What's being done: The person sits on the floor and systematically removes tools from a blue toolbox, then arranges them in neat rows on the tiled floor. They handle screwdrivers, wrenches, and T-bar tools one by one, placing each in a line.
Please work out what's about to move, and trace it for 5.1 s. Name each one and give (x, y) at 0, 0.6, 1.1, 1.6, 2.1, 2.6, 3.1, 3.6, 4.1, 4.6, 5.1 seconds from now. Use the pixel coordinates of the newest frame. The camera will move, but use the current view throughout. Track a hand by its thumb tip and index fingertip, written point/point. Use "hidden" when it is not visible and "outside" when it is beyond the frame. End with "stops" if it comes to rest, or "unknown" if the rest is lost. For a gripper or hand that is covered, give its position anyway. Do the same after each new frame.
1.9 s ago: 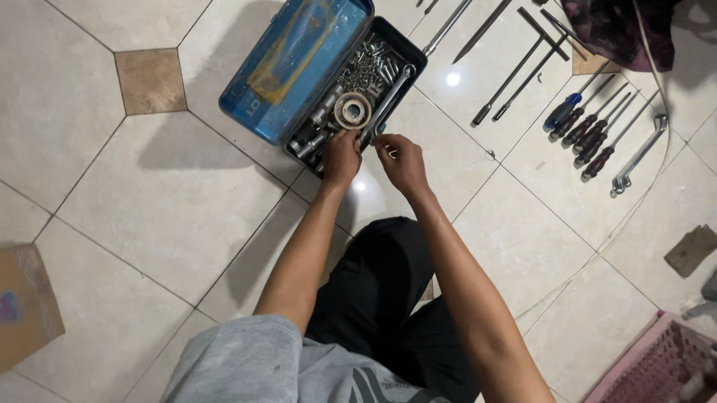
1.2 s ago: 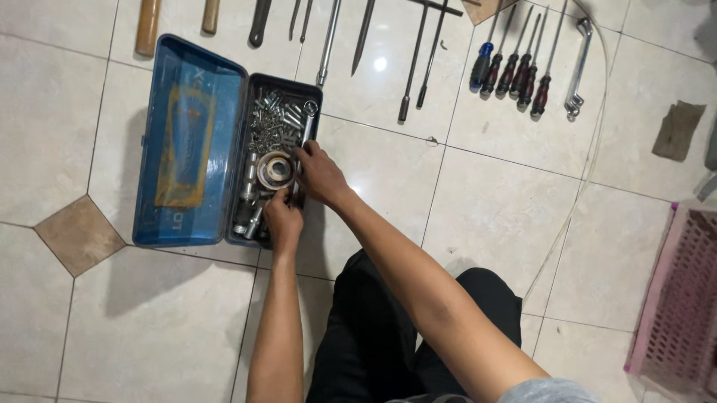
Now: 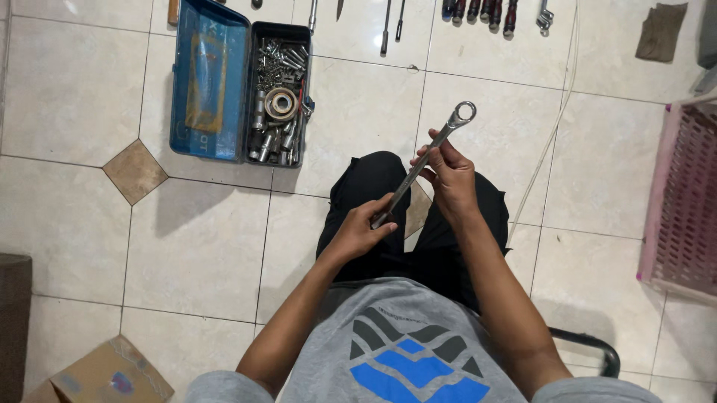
large silver offset ring wrench: (421, 163) (467, 180) (472, 175) (459, 165) (472, 150) (465, 165) (463, 165) (456, 171) (453, 171) (462, 166) (510, 110)
left hand: (395, 226)/(391, 192) (423, 249)/(429, 222) (408, 228)/(407, 203) (380, 168)/(379, 155) (418, 213)/(421, 201) (410, 207)/(410, 192) (401, 213)/(398, 193) (390, 201)/(401, 197) (391, 199)/(401, 195) (407, 201)/(408, 188) (463, 159)/(465, 166)
right hand: (431, 148)/(426, 134) (486, 158)/(481, 135) (513, 157)/(505, 142) (516, 165)/(507, 152) (510, 127)/(498, 115) (533, 139)/(512, 117) (519, 144)/(500, 125) (520, 153)/(501, 143) (517, 153)/(499, 145) (523, 143)/(504, 130) (522, 95)/(513, 86)

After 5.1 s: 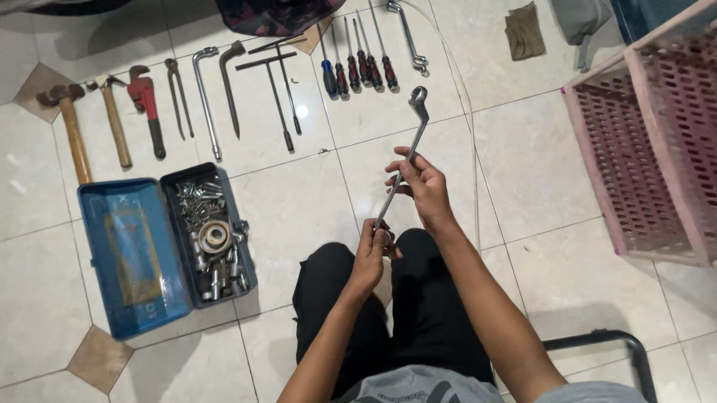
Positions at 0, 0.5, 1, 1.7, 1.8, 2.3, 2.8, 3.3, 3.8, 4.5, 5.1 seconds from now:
large silver offset ring wrench: (402, 171) (405, 118) (394, 83) (393, 93) (393, 92) (391, 83) (410, 53) stops
smaller silver offset ring wrench: (241, 257) (241, 257) (241, 257) (241, 257) (241, 257) (241, 257) (241, 257) (241, 257) (241, 257) (241, 257) (207, 287)
left hand: (381, 227)/(388, 229) (401, 109)/(400, 110) (396, 52)/(394, 56) (387, 63)/(386, 58) (388, 61)/(382, 50) (386, 68)/(385, 53) (398, 107)/(398, 100) (323, 263)/(324, 257) (247, 354)/(248, 349) (189, 295)/(189, 290) (192, 291)/(174, 281)
right hand: (402, 163)/(395, 152) (409, 128)/(405, 116) (411, 117)/(407, 99) (407, 111)/(411, 96) (412, 110)/(413, 96) (414, 103)/(414, 88) (415, 110)/(417, 110) (356, 238)/(353, 236) (264, 336)/(262, 330) (197, 305)/(194, 300) (199, 268)/(185, 267)

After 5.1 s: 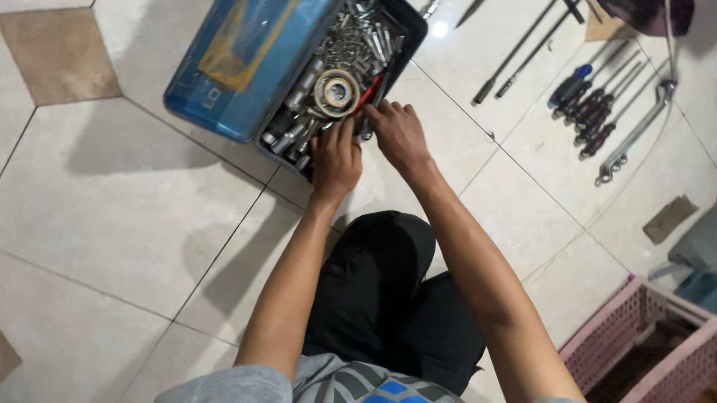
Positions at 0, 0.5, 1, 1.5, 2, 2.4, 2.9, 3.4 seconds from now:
smaller silver offset ring wrench: (350, 143) (450, 96) (493, 260) (555, 312) (565, 345) (557, 345) (520, 317) (565, 337)
left hand: (354, 141)/(350, 115) (386, 149)/(384, 131) (525, 289)/(527, 283) outside/(618, 383) outside/(628, 402) outside/(624, 390) (578, 358)/(581, 331) (586, 349)/(583, 309)
right hand: (375, 126)/(364, 110) (449, 146)/(451, 127) (491, 359)/(508, 345) (515, 395)/(523, 377) outside outside outside/(520, 393) outside

